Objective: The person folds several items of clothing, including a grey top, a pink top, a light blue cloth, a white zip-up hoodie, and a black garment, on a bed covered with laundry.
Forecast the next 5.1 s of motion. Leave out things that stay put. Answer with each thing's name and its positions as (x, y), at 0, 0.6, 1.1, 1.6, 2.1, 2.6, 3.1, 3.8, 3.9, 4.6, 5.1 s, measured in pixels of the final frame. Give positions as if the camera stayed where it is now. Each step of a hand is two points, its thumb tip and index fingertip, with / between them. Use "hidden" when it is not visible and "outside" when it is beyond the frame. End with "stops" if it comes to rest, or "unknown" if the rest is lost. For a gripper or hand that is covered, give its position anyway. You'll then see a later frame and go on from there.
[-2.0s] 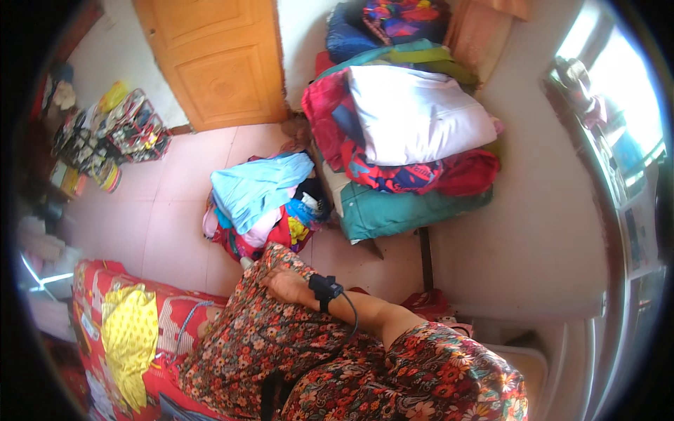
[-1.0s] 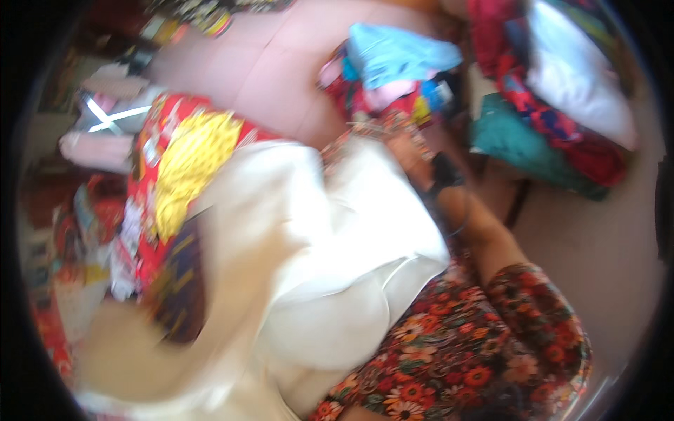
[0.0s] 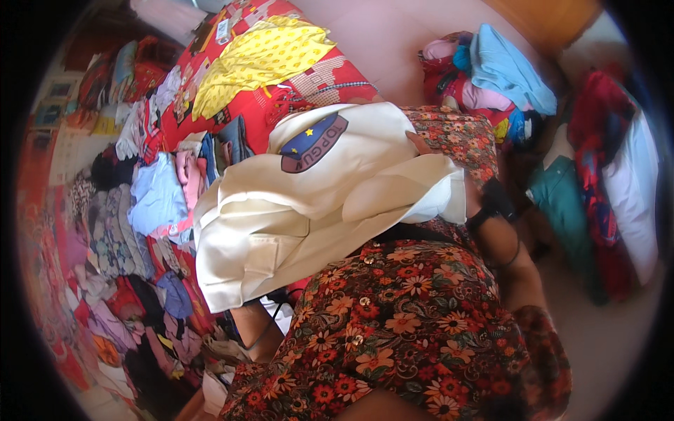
white zip-up jacket with Top Gun patch: (321, 195) (375, 156) (356, 132) (266, 104) (315, 130) (314, 122) (320, 136) (321, 135) (321, 136) (318, 139) (305, 137)
left hand: (246, 239)/(245, 230) (320, 219)/(299, 181) (179, 170)/(185, 149) (107, 139)/(118, 120) (269, 176)/(270, 168) (345, 178)/(346, 165) (377, 206)/(381, 197) (288, 195)/(288, 188) (273, 192)/(272, 184) (332, 194)/(324, 184) (353, 205)/(353, 196)
right hand: (417, 173)/(409, 150) (499, 69)/(478, 61) (592, 51)/(574, 25) outside (412, 96)/(411, 102) (411, 123)/(405, 123) (430, 105)/(424, 103) (359, 193)/(354, 192) (363, 194)/(358, 194) (365, 217)/(355, 214) (366, 206)/(360, 204)

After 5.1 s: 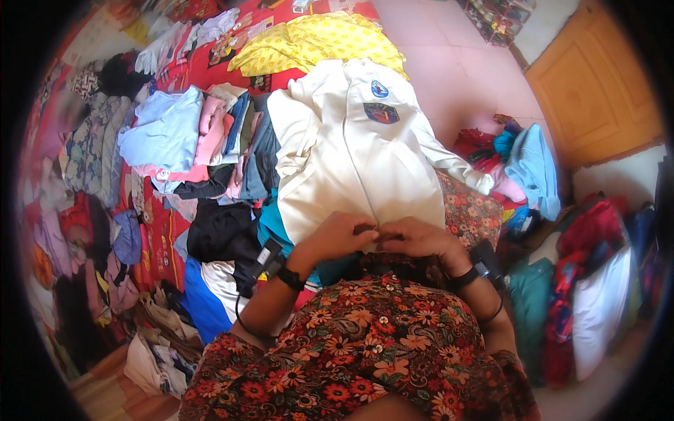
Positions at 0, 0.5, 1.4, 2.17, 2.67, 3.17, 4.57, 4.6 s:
white zip-up jacket with Top Gun patch: (356, 153) (362, 156) (357, 154) (352, 156) (354, 161) (356, 151) (356, 131) (355, 131)
left hand: (373, 237)/(374, 228) (391, 194)/(392, 179) (394, 194)/(393, 188) (366, 173)/(363, 162) (234, 118)/(238, 117) (336, 20)/(340, 24) (235, 124)/(236, 113) (229, 137)/(231, 124)
right hand: (387, 244)/(379, 239) (443, 171)/(435, 172) (500, 115)/(497, 111) (423, 136)/(420, 129) (482, 218)/(481, 215) (477, 215)/(475, 214) (460, 95)/(456, 85) (469, 103)/(464, 94)

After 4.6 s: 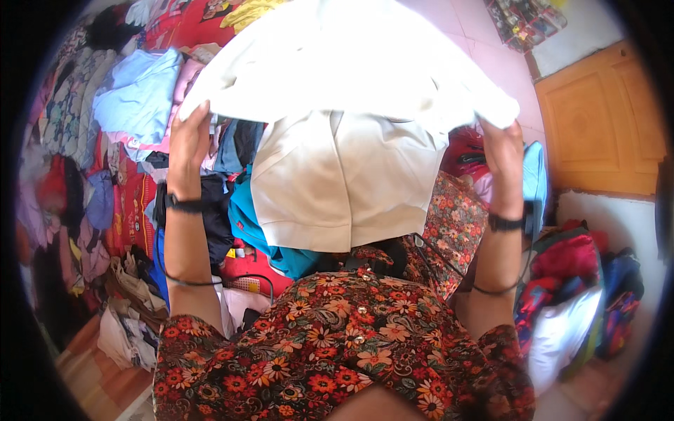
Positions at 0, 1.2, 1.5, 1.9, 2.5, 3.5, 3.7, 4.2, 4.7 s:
white zip-up jacket with Top Gun patch: (348, 116) (345, 179) (375, 181) (409, 154) (157, 106) stops
black trousers: (216, 219) (216, 219) (216, 219) (216, 219) (216, 219) (216, 219) (216, 219) (216, 219) (188, 204)
left hand: (206, 107)/(210, 92) (245, 196)/(255, 181) (281, 198)/(279, 168) (320, 138)/(322, 107) (102, 156)/(107, 151) (191, 167)/(167, 159) (240, 247)/(217, 233) (252, 275)/(251, 272) (210, 212)/(204, 206)
right hand: (481, 114)/(477, 102) (425, 209)/(419, 197) (486, 217)/(486, 202) (513, 198)/(516, 171) (270, 145)/(268, 141) (383, 168)/(380, 167) (381, 169)/(379, 167) (381, 176)/(380, 176) (380, 182)/(379, 182)

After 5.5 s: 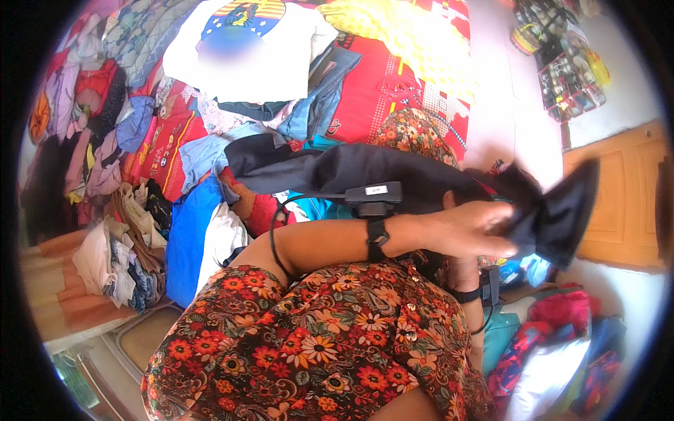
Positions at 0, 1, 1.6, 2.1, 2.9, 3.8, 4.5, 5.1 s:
black trousers: (405, 179) (451, 230) (504, 262) (538, 289) (508, 271) (554, 178) (547, 131) (475, 221)
left hand: (509, 247)/(514, 221) (333, 218)/(356, 197) (409, 238)/(446, 216) (421, 226)/(440, 231) (436, 217)/(452, 209) (505, 21)/(506, 12) outside (315, 198)/(320, 184)
right hand: (445, 220)/(437, 203) (545, 281)/(544, 267) (566, 295)/(566, 282) (555, 304)/(566, 298) (543, 333)/(547, 321) (590, 291)/(591, 280) (564, 250)/(569, 237) (519, 252)/(515, 250)

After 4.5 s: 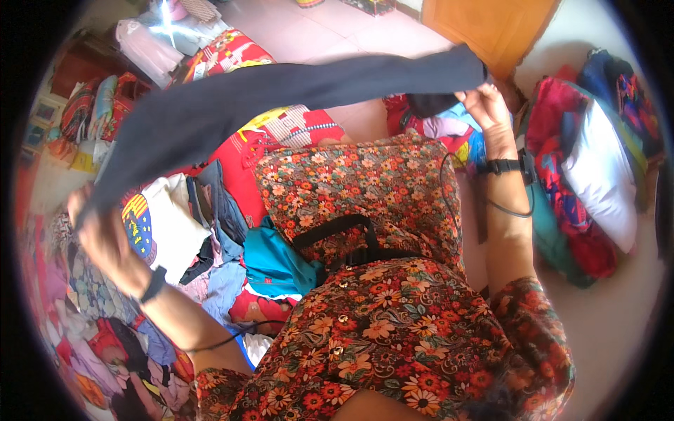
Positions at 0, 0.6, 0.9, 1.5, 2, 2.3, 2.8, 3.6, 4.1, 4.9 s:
black trousers: (269, 89) (332, 197) (324, 205) (346, 186) (337, 192) (338, 191) (353, 189) (365, 199) (364, 194) (366, 171)
left hand: (96, 212)/(95, 190) (260, 287)/(255, 276) (258, 271)/(263, 258) (249, 191)/(249, 191) (217, 187)/(216, 188) (242, 201)/(229, 195) (290, 257)/(295, 236) (295, 167)/(296, 161) (296, 133)/(296, 130) (288, 126)/(288, 122)
right hand: (474, 85)/(464, 72) (457, 131)/(454, 133) (400, 148)/(407, 132) (483, 127)/(480, 124) (484, 176)/(481, 178) (449, 154)/(448, 146) (477, 189)/(475, 181) (465, 196)/(466, 204) (448, 156)/(446, 150) (484, 106)/(480, 106)

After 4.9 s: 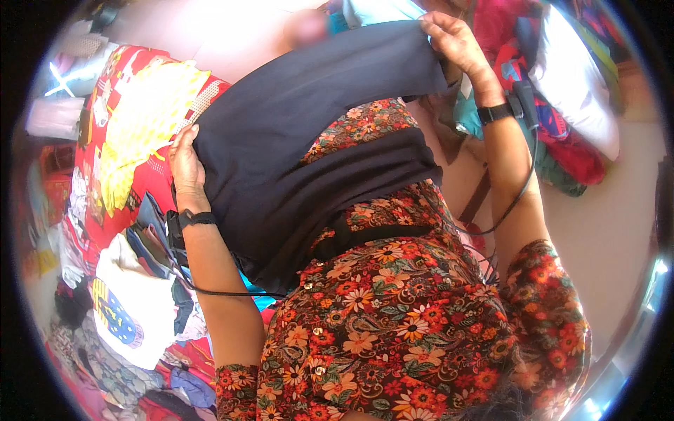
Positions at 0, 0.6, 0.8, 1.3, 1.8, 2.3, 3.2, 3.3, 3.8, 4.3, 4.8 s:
black trousers: (300, 142) (306, 144) (304, 149) (307, 186) (308, 193) (316, 187) (276, 3) (284, 62) (295, 161) (288, 161) (298, 159)
left hand: (194, 127)/(193, 122) (209, 125)/(207, 120) (191, 129)/(187, 124) (244, 237)/(236, 227) (252, 258)/(248, 256) (274, 274)/(258, 247) (79, 211)/(62, 192) (94, 226)/(79, 212) (174, 265)/(168, 255) (179, 270)/(170, 260) (199, 275)/(190, 264)
right hand: (424, 23)/(419, 24) (434, 29)/(434, 28) (433, 29)/(432, 31) (439, 146)/(432, 137) (451, 171)/(446, 156) (454, 136)/(450, 124) (492, 17)/(503, 7) (461, 66)/(470, 50) (435, 118)/(433, 135) (408, 116)/(407, 128) (431, 103)/(427, 98)

